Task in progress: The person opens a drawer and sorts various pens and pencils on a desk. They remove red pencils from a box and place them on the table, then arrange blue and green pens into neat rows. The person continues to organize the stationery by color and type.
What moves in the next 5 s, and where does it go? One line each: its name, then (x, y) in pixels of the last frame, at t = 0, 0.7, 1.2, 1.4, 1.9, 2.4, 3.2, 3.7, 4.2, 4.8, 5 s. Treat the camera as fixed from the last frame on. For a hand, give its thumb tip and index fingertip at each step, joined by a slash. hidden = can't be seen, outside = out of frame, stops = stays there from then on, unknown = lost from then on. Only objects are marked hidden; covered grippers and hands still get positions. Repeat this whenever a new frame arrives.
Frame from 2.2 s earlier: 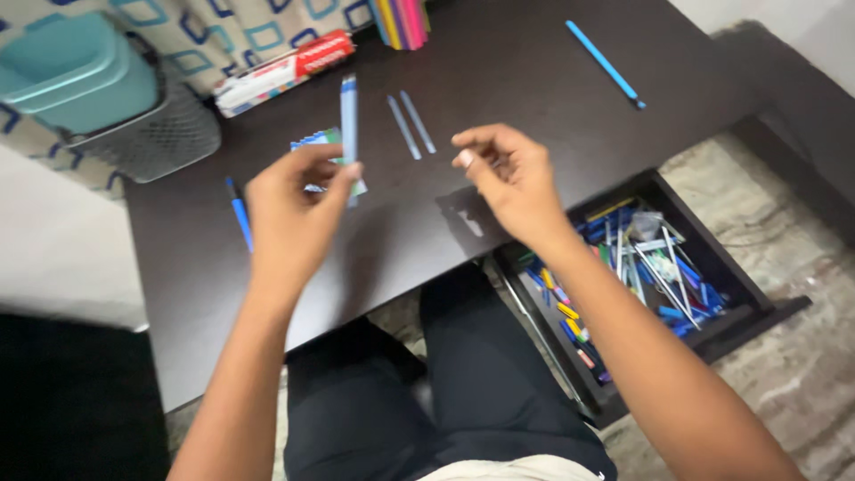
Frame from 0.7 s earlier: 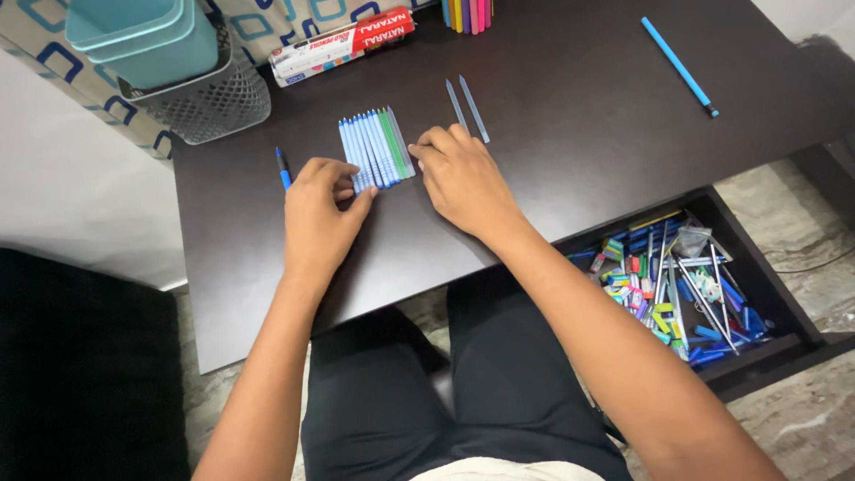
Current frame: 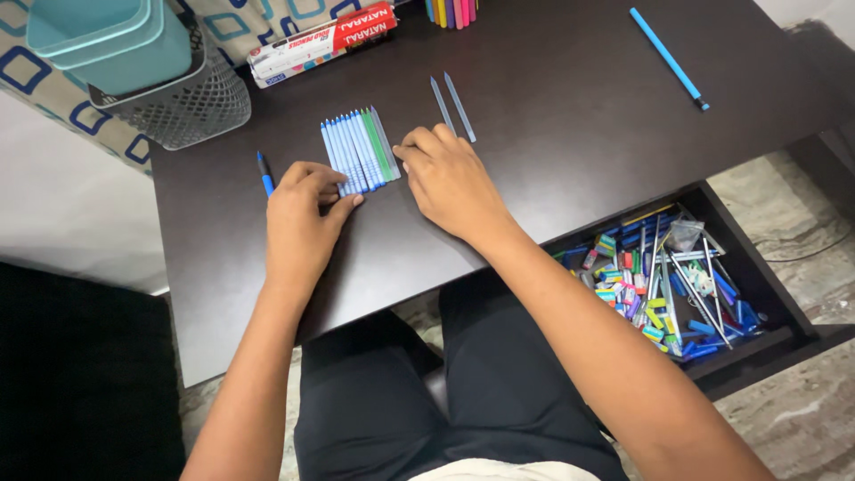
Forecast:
light blue pen: hidden hidden hidden hidden hidden hidden (672, 284) (506, 193) (294, 141) (319, 156) (325, 156)
left hand: (359, 197)/(343, 181) (479, 192)/(473, 152) (684, 320)/(685, 305) (663, 334)/(676, 316) (647, 337)/(654, 308) (642, 337)/(654, 307) (655, 323)/(660, 310) (509, 247)/(504, 235) (310, 178)/(296, 156) (316, 179)/(315, 173) (320, 192)/(325, 180)
right hand: (407, 170)/(397, 153) (566, 220)/(564, 192) (724, 309)/(726, 302) (692, 320)/(691, 313) (677, 314)/(682, 309) (664, 312)/(678, 302) (680, 304)/(677, 294) (515, 222)/(513, 206) (406, 151)/(405, 137) (400, 157)/(398, 141) (405, 159)/(399, 142)

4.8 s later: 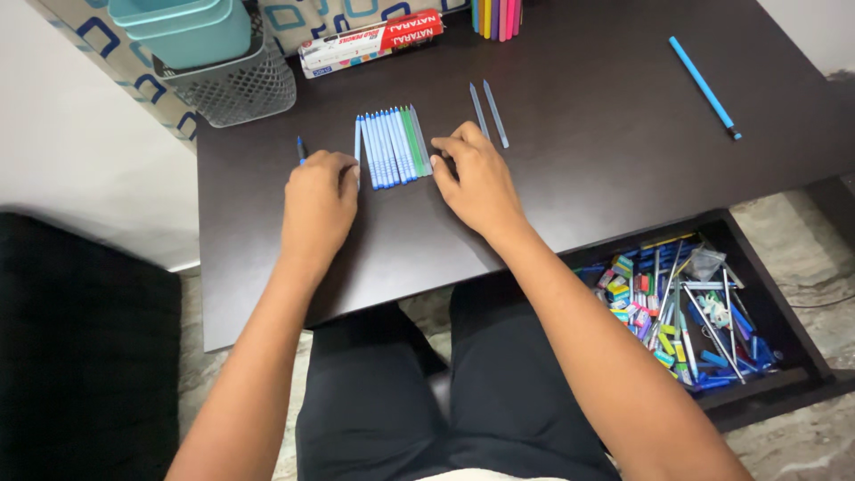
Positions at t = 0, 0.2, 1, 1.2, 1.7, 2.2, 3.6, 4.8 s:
left hand: (353, 171)/(352, 166) (355, 184)/(361, 173) (368, 195)/(367, 177) (369, 196)/(370, 178) (371, 198)/(371, 182) (637, 339)/(645, 319) (654, 347)/(663, 333) (541, 193)/(538, 175)
right hand: (435, 159)/(435, 144) (440, 162)/(435, 146) (438, 167)/(432, 151) (438, 169)/(433, 152) (487, 208)/(484, 186) (752, 310)/(748, 301) (674, 333)/(688, 340) (580, 154)/(577, 131)

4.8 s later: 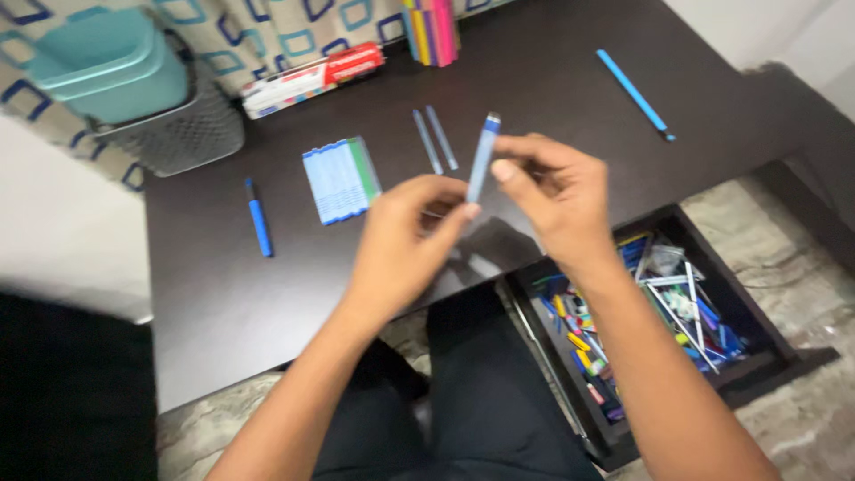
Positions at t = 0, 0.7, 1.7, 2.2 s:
light blue pen: (481, 163) (288, 187) (297, 194) (304, 191)
left hand: (470, 212)/(467, 196) (303, 208)/(289, 185) (297, 204)/(295, 189) (397, 169)/(385, 144)
right hand: (500, 171)/(494, 151) (381, 212)/(386, 181) (374, 218)/(375, 191) (467, 210)/(467, 178)

